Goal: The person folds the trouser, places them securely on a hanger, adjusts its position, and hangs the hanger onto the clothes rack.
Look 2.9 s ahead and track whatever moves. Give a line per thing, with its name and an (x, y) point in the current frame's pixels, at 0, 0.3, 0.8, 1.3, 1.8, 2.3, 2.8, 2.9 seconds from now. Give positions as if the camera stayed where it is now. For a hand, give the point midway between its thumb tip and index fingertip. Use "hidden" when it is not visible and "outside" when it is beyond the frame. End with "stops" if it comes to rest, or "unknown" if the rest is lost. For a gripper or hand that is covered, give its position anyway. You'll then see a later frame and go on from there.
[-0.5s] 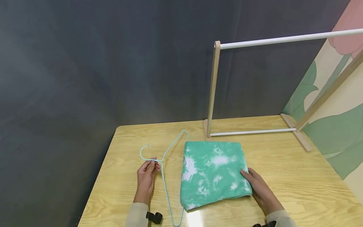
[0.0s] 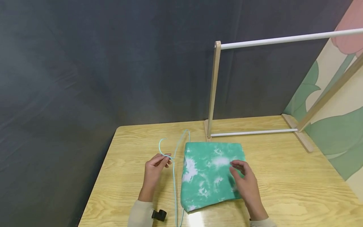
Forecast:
mint green clothes hanger: (173, 161) (182, 162) (191, 166) (199, 166) (197, 161) (213, 159) (222, 155) (226, 149)
folded green tie-dye trousers: (214, 173) (214, 173) (214, 173) (214, 173) (218, 175) (223, 177) (230, 176) (234, 174)
left hand: (174, 158) (182, 159) (186, 168) (182, 175) (192, 178) (205, 175) (219, 170) (221, 169)
right hand: (234, 164) (202, 172) (196, 169) (201, 167) (199, 165) (212, 161) (222, 161) (227, 154)

